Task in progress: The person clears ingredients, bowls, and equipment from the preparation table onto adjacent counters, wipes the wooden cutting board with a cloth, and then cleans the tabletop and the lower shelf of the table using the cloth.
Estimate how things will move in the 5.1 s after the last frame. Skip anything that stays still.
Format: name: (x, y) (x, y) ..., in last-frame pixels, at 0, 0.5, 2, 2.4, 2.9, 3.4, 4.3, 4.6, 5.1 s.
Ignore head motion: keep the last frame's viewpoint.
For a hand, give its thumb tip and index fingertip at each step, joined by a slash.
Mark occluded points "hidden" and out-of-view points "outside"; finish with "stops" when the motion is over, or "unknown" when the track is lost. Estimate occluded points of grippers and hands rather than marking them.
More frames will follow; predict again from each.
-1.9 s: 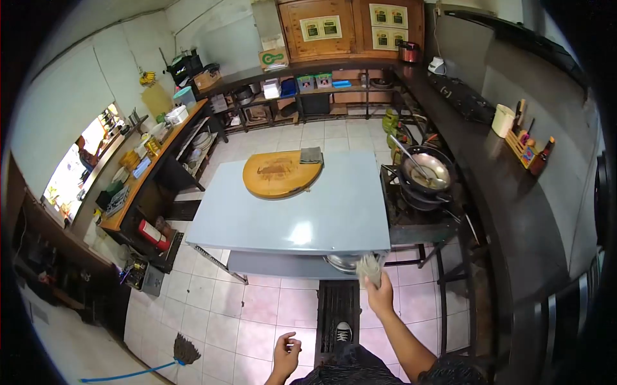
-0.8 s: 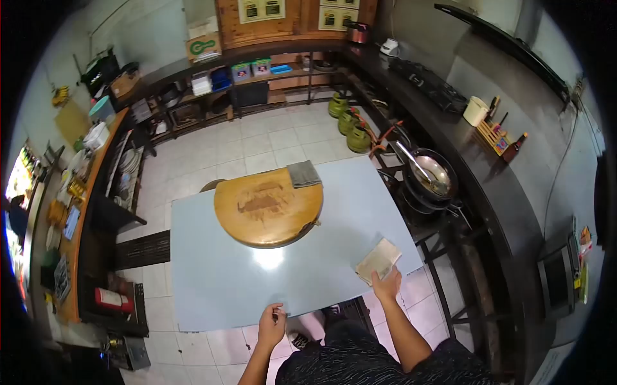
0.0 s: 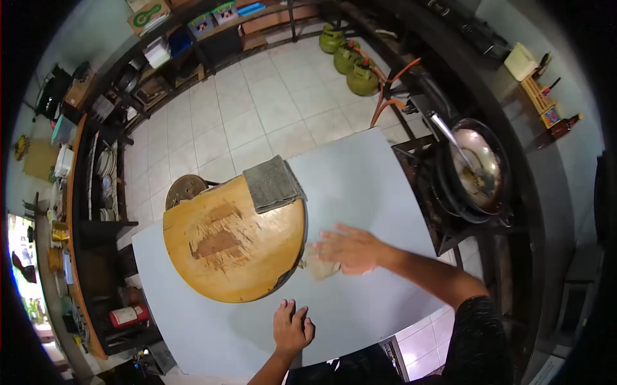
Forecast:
beige wiping cloth: (323, 260) (326, 140) (376, 159) (400, 230) (318, 183) (316, 251) (175, 271) (156, 225) (127, 256)
right hand: (343, 264)/(319, 256) (335, 158)/(321, 140) (388, 173)/(381, 156) (398, 248)/(404, 224) (330, 205)/(320, 185) (312, 269)/(318, 258) (171, 283)/(174, 269) (151, 239)/(155, 223) (137, 263)/(129, 258)

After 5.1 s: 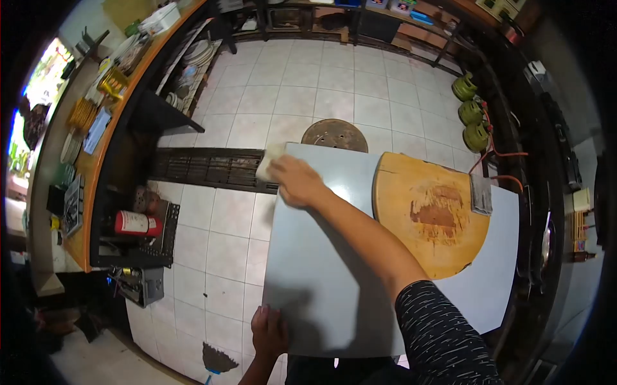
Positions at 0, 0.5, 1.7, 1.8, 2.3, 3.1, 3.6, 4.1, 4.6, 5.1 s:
beige wiping cloth: (271, 165) (291, 173) (279, 244) (259, 279) (464, 280) (472, 289) (254, 338) (461, 307) (474, 349) outside
left hand: (283, 324)/(278, 310) (283, 326)/(279, 313) (283, 323)/(272, 307) (281, 322)/(271, 307) (279, 321)/(271, 307) (280, 321)/(266, 305) (211, 316)/(217, 304) (372, 352)/(373, 341) (406, 367)/(412, 359) outside/(379, 376)
right hand: (284, 183)/(274, 170) (306, 199)/(300, 189) (289, 261)/(291, 243) (266, 293)/(264, 277) (467, 294)/(470, 281) (463, 299)/(471, 291) (260, 348)/(255, 339) (460, 320)/(462, 310) (479, 350)/(477, 346) outside

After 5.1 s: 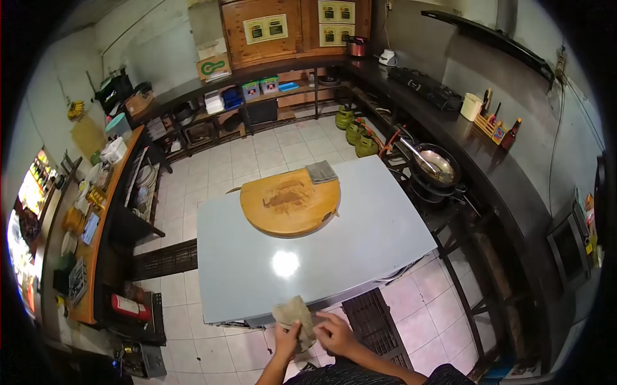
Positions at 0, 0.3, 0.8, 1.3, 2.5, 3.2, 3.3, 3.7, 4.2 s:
beige wiping cloth: (295, 320) (292, 312) (308, 282) (310, 263) (311, 266) (341, 312) (347, 322) (349, 337) (391, 370)
folded dark gray cloth: (321, 172) (321, 172) (321, 173) (350, 184) (360, 168) stops
left hand: (298, 323)/(295, 317) (292, 315)/(288, 311) (312, 283)/(306, 281) (316, 266)/(309, 264) (316, 268)/(309, 266) (341, 313)/(340, 301) (346, 327)/(346, 316) (357, 352)/(352, 352) (386, 365)/(388, 364)
right hand: (316, 332)/(317, 319) (345, 282)/(345, 276) (318, 188)/(321, 181) (367, 173)/(360, 174) (360, 178)/(362, 168) (345, 322)/(350, 316) (349, 336)/(354, 329) (347, 367)/(352, 351) outside/(397, 376)

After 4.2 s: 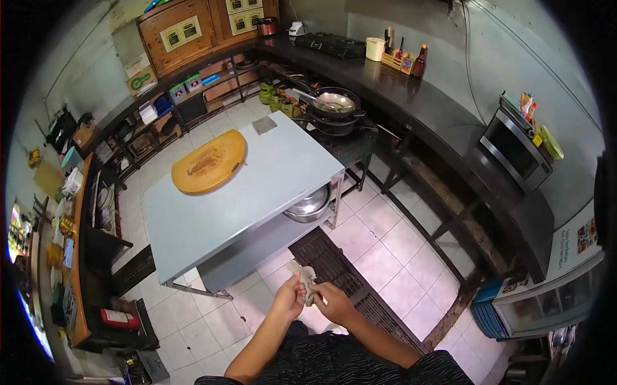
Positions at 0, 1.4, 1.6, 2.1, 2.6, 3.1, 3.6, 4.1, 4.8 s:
beige wiping cloth: (305, 280) (334, 289) (325, 302) (344, 295) (341, 325) (336, 341) (371, 306) (323, 336) (316, 331)
left hand: (298, 275)/(302, 276) (293, 303)/(290, 302) (280, 304)/(277, 301) (285, 301)/(284, 296) (330, 321)/(330, 311) (330, 335)/(327, 324) (315, 330)/(314, 327) (318, 329)/(315, 322) (304, 340)/(302, 333)
right hand: (313, 299)/(313, 285) (394, 281)/(385, 275) (379, 283)/(369, 276) (403, 283)/(402, 272) (356, 322)/(352, 305) (341, 334)/(338, 329) (397, 280)/(396, 278) (326, 329)/(326, 325) (313, 344)/(311, 340)

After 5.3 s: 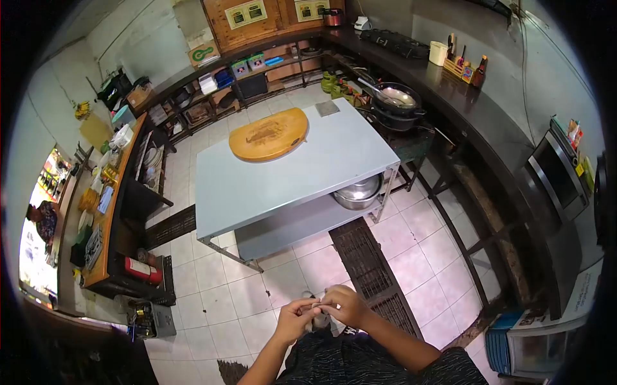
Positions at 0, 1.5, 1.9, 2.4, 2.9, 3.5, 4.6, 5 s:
beige wiping cloth: (321, 313) (285, 223) (294, 238) (308, 224) (319, 212) hidden (274, 214) (304, 208)
left hand: (317, 311)/(317, 302) (269, 238)/(270, 234) (281, 250)/(281, 247) (286, 236)/(284, 231) (281, 225)/(280, 222) (283, 222)/(281, 215) (283, 225)/(281, 218) (274, 227)/(272, 222)
right hand: (322, 307)/(325, 302) (303, 227)/(302, 224) (310, 241)/(308, 237) (281, 227)/(281, 220) (314, 204)/(316, 199) (289, 227)/(283, 222) (282, 217)/(279, 211) (291, 211)/(296, 201)

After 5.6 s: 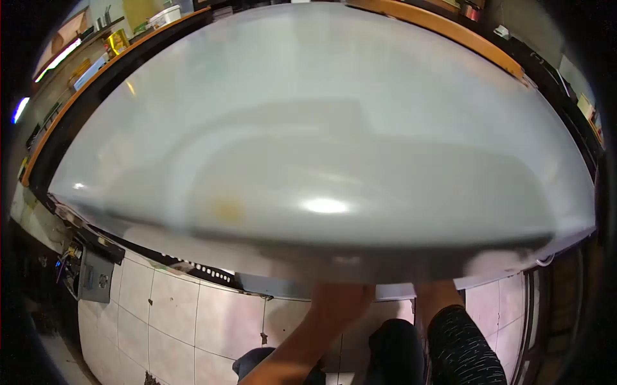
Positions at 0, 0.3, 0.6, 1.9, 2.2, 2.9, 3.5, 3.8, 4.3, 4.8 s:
beige wiping cloth: (293, 265) (216, 280) (156, 287) (311, 279) (449, 252) (355, 358) hidden hidden (37, 159) (123, 65)
left hand: (366, 274)/(360, 263) (330, 282)/(322, 271) (334, 301)/(331, 290) (411, 271)/(409, 247) (419, 271)/(418, 249) (394, 300)/(392, 287) unknown
right hand: (405, 246)/(415, 224) (341, 234)/(351, 210) (299, 175)/(303, 154) (359, 282)/(351, 275) (445, 274)/(451, 255) (348, 360)/(342, 358) unknown

